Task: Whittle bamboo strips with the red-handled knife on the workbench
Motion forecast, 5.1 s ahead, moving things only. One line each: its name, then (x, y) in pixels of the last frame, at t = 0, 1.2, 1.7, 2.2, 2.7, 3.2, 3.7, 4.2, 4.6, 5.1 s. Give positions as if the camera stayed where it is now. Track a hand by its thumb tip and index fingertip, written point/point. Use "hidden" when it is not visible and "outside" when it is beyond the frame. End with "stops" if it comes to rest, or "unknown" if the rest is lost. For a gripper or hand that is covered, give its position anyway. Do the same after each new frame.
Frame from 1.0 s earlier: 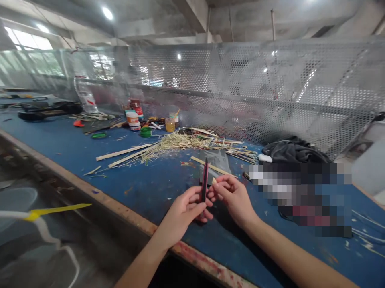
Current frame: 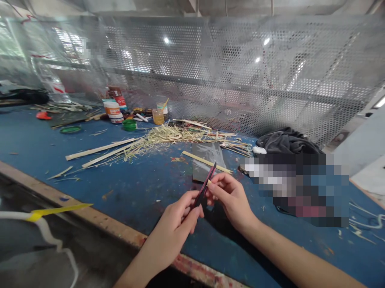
red-handled knife: (205, 186) (167, 188) (168, 188) (196, 183) (197, 181) (273, 159) (282, 163) (252, 182) (232, 195) (233, 193)
small bamboo chip: (209, 182) (196, 201) (195, 200) (202, 189) hidden hidden hidden (225, 181) stops
left hand: (202, 205)/(206, 199) (193, 201)/(176, 206) (194, 200)/(176, 205) (194, 193)/(190, 181) (201, 212)/(201, 225) (194, 184)/(195, 190) (218, 132)/(220, 136) (229, 181)/(229, 184) (232, 181)/(229, 183) (231, 182)/(233, 182)
right hand: (208, 184)/(211, 186) (193, 208)/(200, 205) (194, 205)/(199, 204) (201, 191)/(205, 194) (198, 204)/(192, 197) (267, 168)/(266, 173) (280, 174)/(279, 178) (258, 186)/(252, 180) (245, 197)/(232, 191) (247, 197)/(232, 191)

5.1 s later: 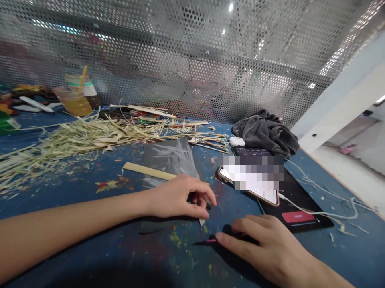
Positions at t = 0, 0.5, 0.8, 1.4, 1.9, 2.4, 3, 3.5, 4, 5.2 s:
red-handled knife: (215, 239) (217, 224) (218, 223) (219, 222) (218, 220) (219, 221) (224, 225) (225, 222) (226, 227) (299, 158)
small bamboo chip: (202, 222) (203, 221) (203, 224) (207, 220) (207, 222) (207, 221) (212, 217) hidden hidden hidden
left hand: (210, 219)/(214, 213) (212, 220)/(209, 215) (213, 221)/(210, 217) (214, 215)/(213, 216) (214, 216)/(215, 211) (214, 216)/(213, 212) (216, 205)/(215, 209) (215, 217)/(214, 212) (215, 232)/(213, 223) (213, 239)/(213, 237)
right hand: (238, 244)/(214, 235) (235, 232)/(218, 226) (238, 229)/(220, 225) (243, 228)/(222, 219) (243, 230)/(220, 218) (243, 229)/(221, 219) (246, 228)/(226, 225) (232, 234)/(230, 225) (224, 225)/(239, 242) (292, 159)/(298, 164)

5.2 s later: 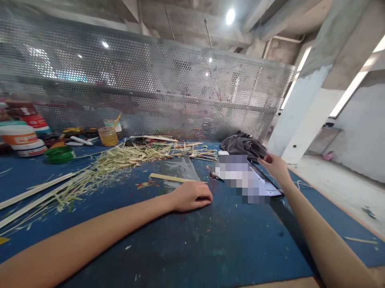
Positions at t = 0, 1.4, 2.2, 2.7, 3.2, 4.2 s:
red-handled knife: (262, 158) (275, 161) (261, 159) (238, 163) (212, 187) (213, 198)
flat notched bamboo strip: (176, 179) (176, 179) (183, 181) (192, 221) (187, 220) (186, 226)
gray sandpaper sheet: (181, 174) (181, 174) (181, 174) (187, 210) (187, 210) (183, 213)
left hand: (211, 203)/(211, 205) (211, 201)/(211, 204) (180, 181)/(181, 178) (185, 205)/(184, 209) (192, 234)/(192, 229) (189, 238)/(184, 236)
right hand: (258, 160)/(263, 163) (268, 173)/(280, 172) (255, 161)/(261, 165) (234, 167)/(235, 165) (215, 190)/(211, 190) (215, 199)/(211, 195)

